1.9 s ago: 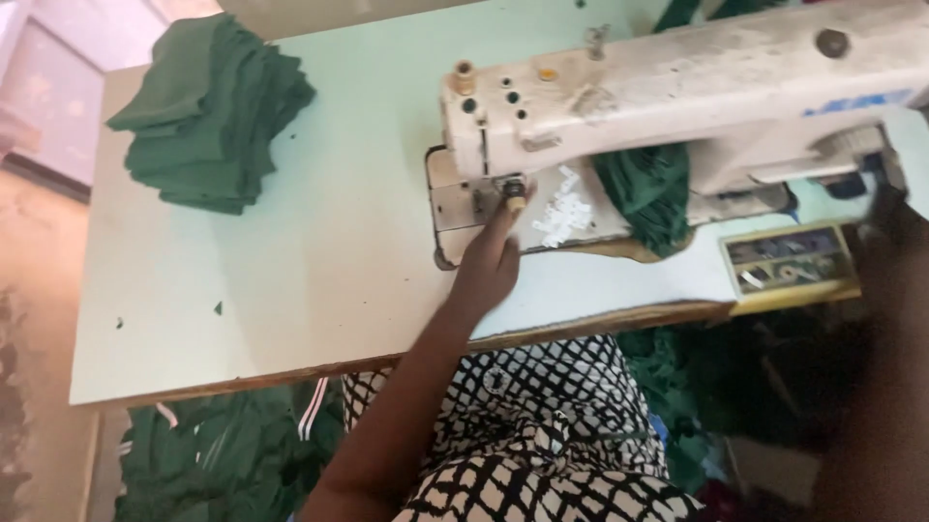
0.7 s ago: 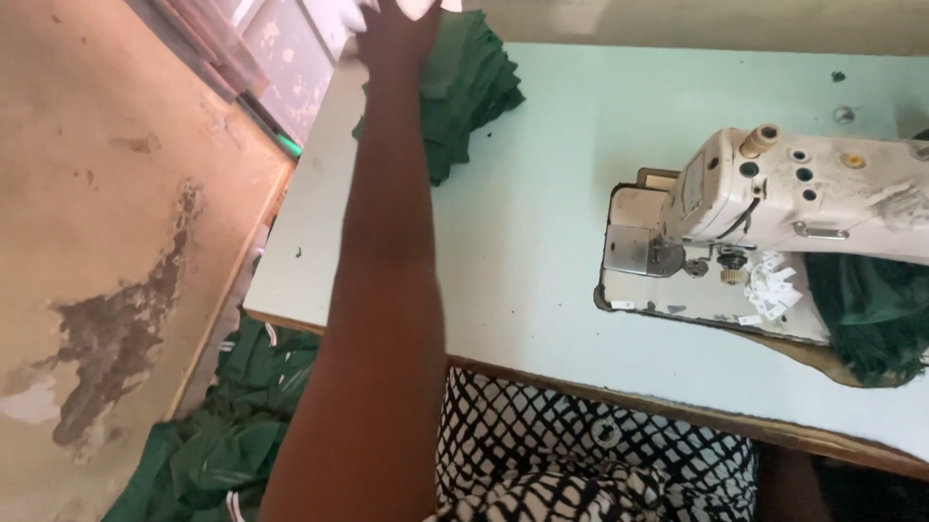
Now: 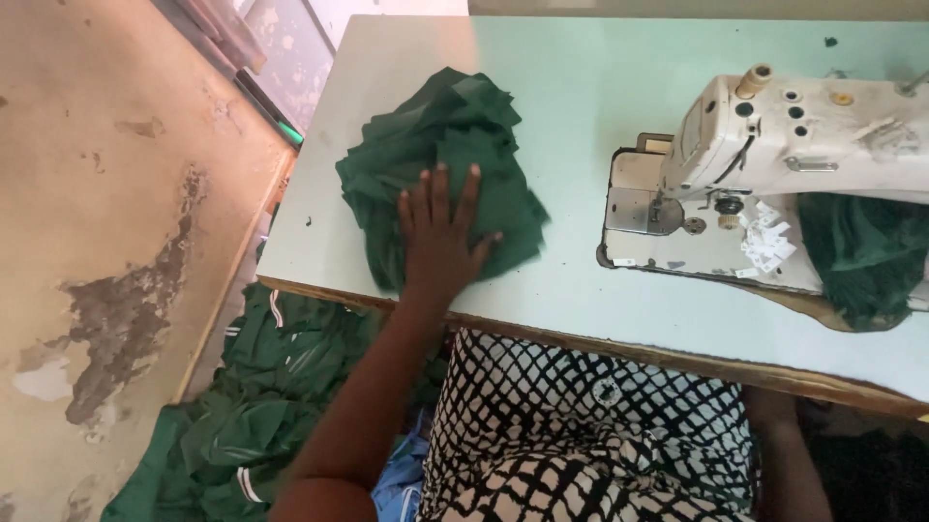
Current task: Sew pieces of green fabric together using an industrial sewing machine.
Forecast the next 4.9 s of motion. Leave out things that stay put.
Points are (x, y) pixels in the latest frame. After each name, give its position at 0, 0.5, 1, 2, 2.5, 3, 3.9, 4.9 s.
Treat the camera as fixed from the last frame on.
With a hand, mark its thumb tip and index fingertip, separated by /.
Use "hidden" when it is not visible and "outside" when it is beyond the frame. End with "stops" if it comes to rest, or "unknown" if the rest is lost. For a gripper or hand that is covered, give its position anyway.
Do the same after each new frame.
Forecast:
long green fabric panel: hidden (494, 189) (443, 380) (575, 316) (563, 330) (564, 319) (574, 308) (557, 320)
bunch of small green fabric pieces: (868, 264) (868, 264) (868, 264) (868, 264) (858, 260) (922, 331) (907, 344) (896, 353)
left hand: (496, 225)/(470, 159) (495, 236)/(502, 226) (426, 345)/(445, 336) (550, 230)/(556, 224) (576, 294)/(598, 277) (605, 314)/(616, 279) (695, 359)/(712, 344) (643, 316)/(602, 323)
right hand: (720, 358)/(719, 333) (708, 415)/(698, 382) (610, 281)/(630, 247) (601, 463)/(568, 470) (813, 286)/(897, 232) (923, 393)/outside outside (692, 337)/(687, 324)

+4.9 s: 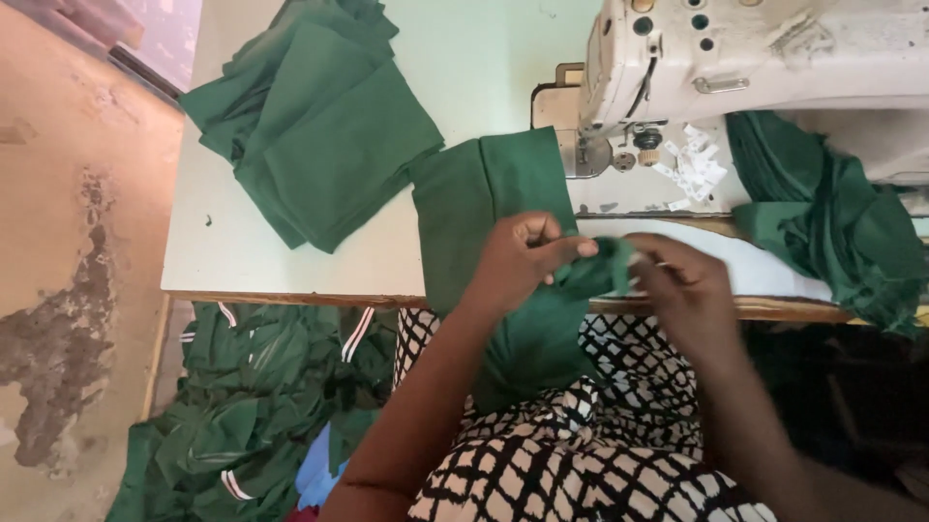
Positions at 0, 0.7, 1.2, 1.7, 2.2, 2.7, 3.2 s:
long green fabric panel: (501, 261) (513, 271) (512, 261) (512, 261) (515, 256) (512, 260) (517, 271)
small curved green fabric piece: (598, 268) (563, 187) (558, 175) (558, 174) (558, 167) (557, 165) (555, 159)
left hand: (588, 240)/(548, 256) (548, 198)/(536, 176) (577, 204)/(578, 173) (582, 204)/(568, 167) (585, 200)/(570, 163) (580, 196)/(570, 157) (579, 198)/(568, 150)
right hand: (642, 253)/(636, 241) (570, 235)/(575, 215) (594, 231)/(582, 225) (583, 152)/(604, 147) (609, 158)/(580, 152) (644, 153)/(637, 135) outside

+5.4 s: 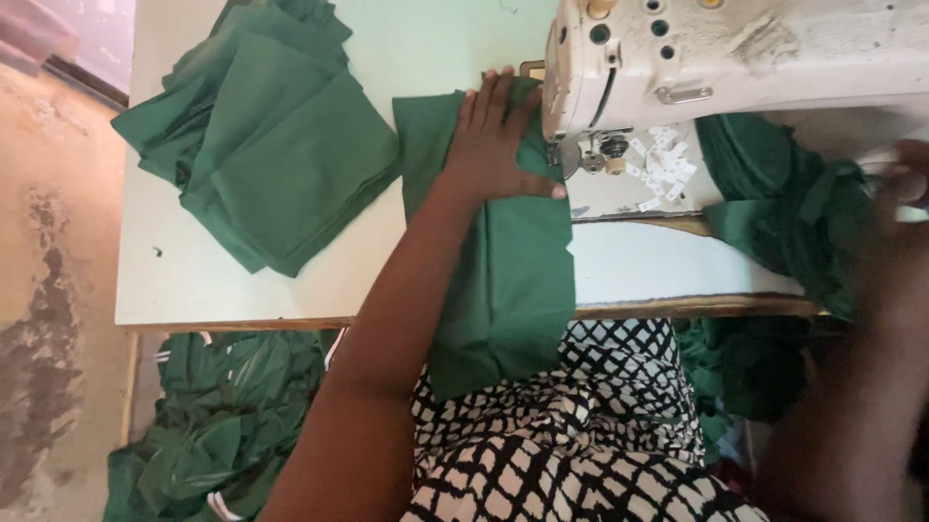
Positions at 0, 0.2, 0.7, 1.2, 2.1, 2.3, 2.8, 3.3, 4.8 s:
long green fabric panel: (493, 232) (498, 230) (490, 207) (479, 209) (477, 217) (473, 208) (476, 135) (478, 98) (467, 125)
small curved green fabric piece: (525, 109) (527, 92) (507, 82) (507, 82) (507, 82) (507, 82) hidden hidden hidden
small white label: hidden hidden (627, 190) (553, 233) (550, 227) (546, 217) (531, 104) stops
left hand: (562, 196)/(540, 87) (567, 181)/(529, 84) (565, 273)/(562, 251) (554, 239)/(548, 227) (542, 231)/(525, 208) (540, 219)/(514, 180) (533, 127)/(495, 78) (533, 177)/(520, 135) (551, 241)/(551, 208)
right hand: (915, 177)/(901, 155) (662, 207)/(668, 193) (647, 188)/(651, 183) (563, 227)/(566, 231) (568, 273)/(559, 232) (558, 264)/(553, 224) (559, 203)/(556, 159) (790, 142)/(815, 150) (575, 189)/(561, 175)

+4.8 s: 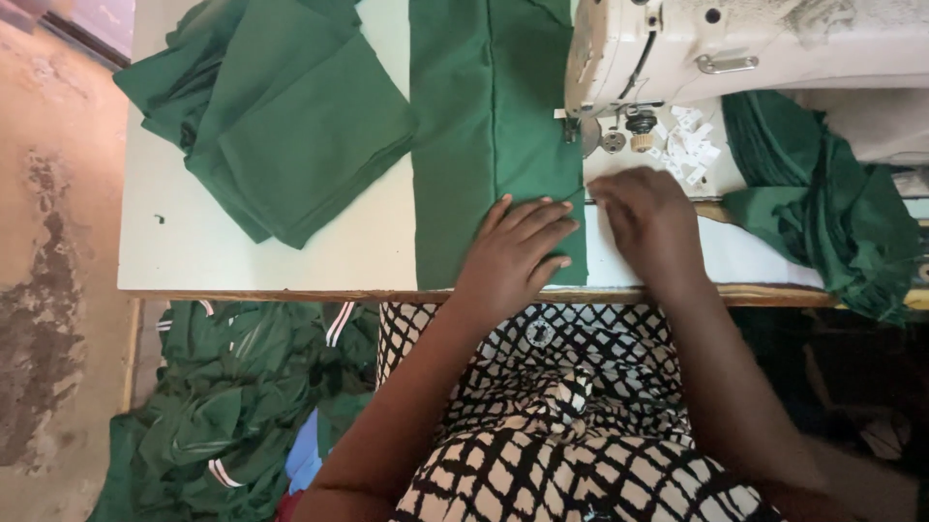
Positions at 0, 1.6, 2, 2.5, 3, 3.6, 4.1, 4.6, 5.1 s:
long green fabric panel: (496, 138) (482, 66) stops
long green fabric panel: hidden hidden (336, 132) (461, 248) (681, 371) (479, 267) (496, 287) (488, 285) (488, 285)
small curved green fabric piece: (559, 246) (543, 139) (531, 128) stops
small curved green fabric piece: hidden hidden hidden hidden hidden hidden hidden (620, 331) (576, 274)
left hand: (574, 258)/(576, 223) (552, 110)/(561, 74) (364, 128)/(334, 90) (540, 264)/(533, 231) (544, 207)/(555, 184) (503, 223)/(518, 208) (546, 257)/(556, 229) (628, 306)/(614, 310) (572, 245)/(551, 239)

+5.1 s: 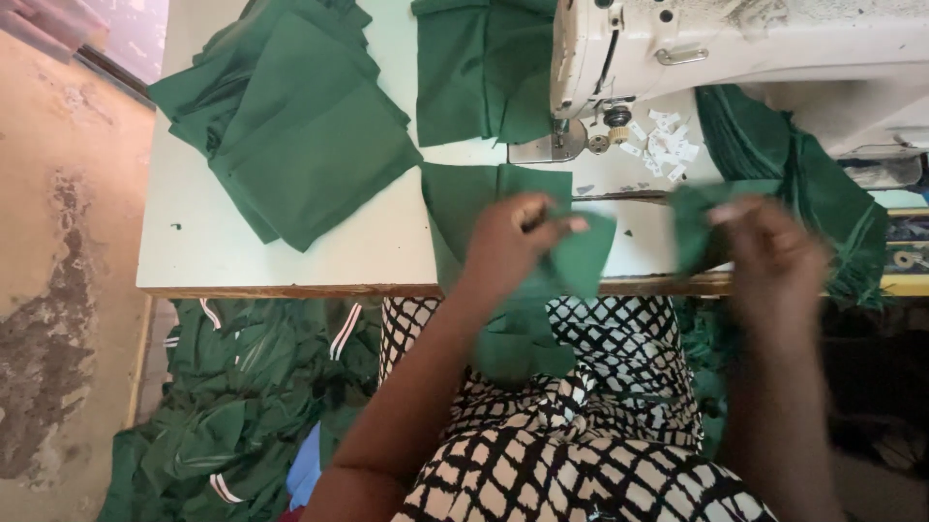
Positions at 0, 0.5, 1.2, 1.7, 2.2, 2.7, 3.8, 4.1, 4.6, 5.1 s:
long green fabric panel: (496, 268) (511, 267) (505, 254) (516, 235) (514, 235) (523, 213) (526, 228) (523, 230) (522, 227) (517, 170)
small curved green fabric piece: (581, 249) (554, 196) (547, 172) (554, 145) (551, 141) (554, 119) stops
small curved green fabric piece: (711, 220) (819, 186) stops
small white label: hidden hidden hidden hidden hidden hidden (567, 245) (571, 244) (576, 244) (568, 166)
left hand: (577, 228)/(556, 225) (539, 185)/(545, 161) (561, 205)/(551, 160) (574, 176)/(561, 127) (573, 185)/(562, 131) (556, 299)/(562, 278) (566, 236)/(560, 238) (569, 228)/(555, 236) (566, 243)/(554, 224) (560, 163)/(542, 117)
right hand: (717, 209)/(715, 209) (573, 236)/(576, 219) (670, 207)/(685, 188) unknown

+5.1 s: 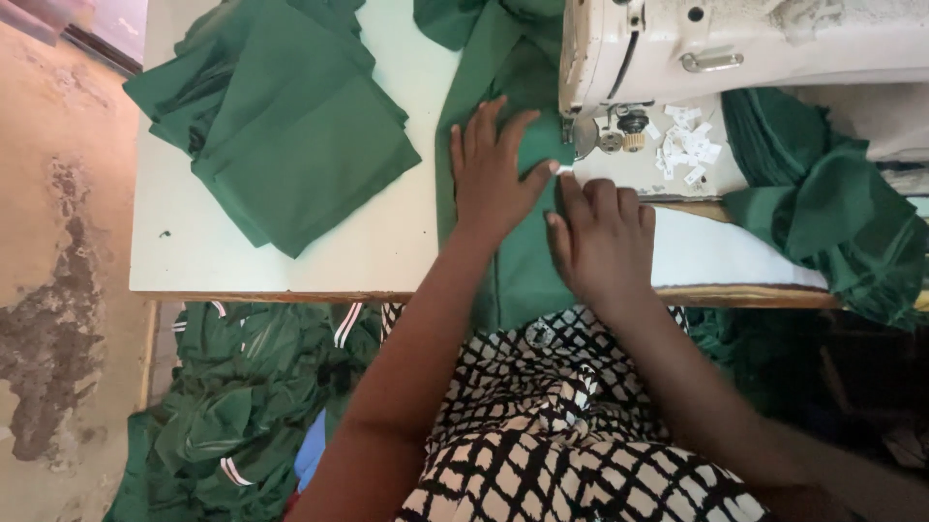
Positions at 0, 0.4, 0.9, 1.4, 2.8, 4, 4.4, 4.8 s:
long green fabric panel: (508, 174) (512, 150) (497, 134) (489, 147) (489, 136) (486, 83) (460, 40) (460, 40)
small curved green fabric piece: hidden hidden hidden (551, 360) (528, 202) (519, 140) (491, 98) (491, 98)
small white label: (563, 170) (557, 139) (550, 100) (550, 100) (550, 100) hidden hidden hidden
left hand: (555, 164)/(536, 116) (556, 124)/(528, 53) (572, 230)/(582, 192) (584, 273)/(586, 272) (568, 244)/(568, 208) (546, 114)/(558, 83) (395, 7)/outside (349, 129)/(338, 119)
right hand: (550, 218)/(568, 179) (611, 196)/(615, 168) (827, 214)/(816, 181) (625, 262)/(624, 257) (603, 208)/(579, 179) (881, 184)/(900, 160) (548, 299)/(541, 252) (550, 258)/(543, 231)

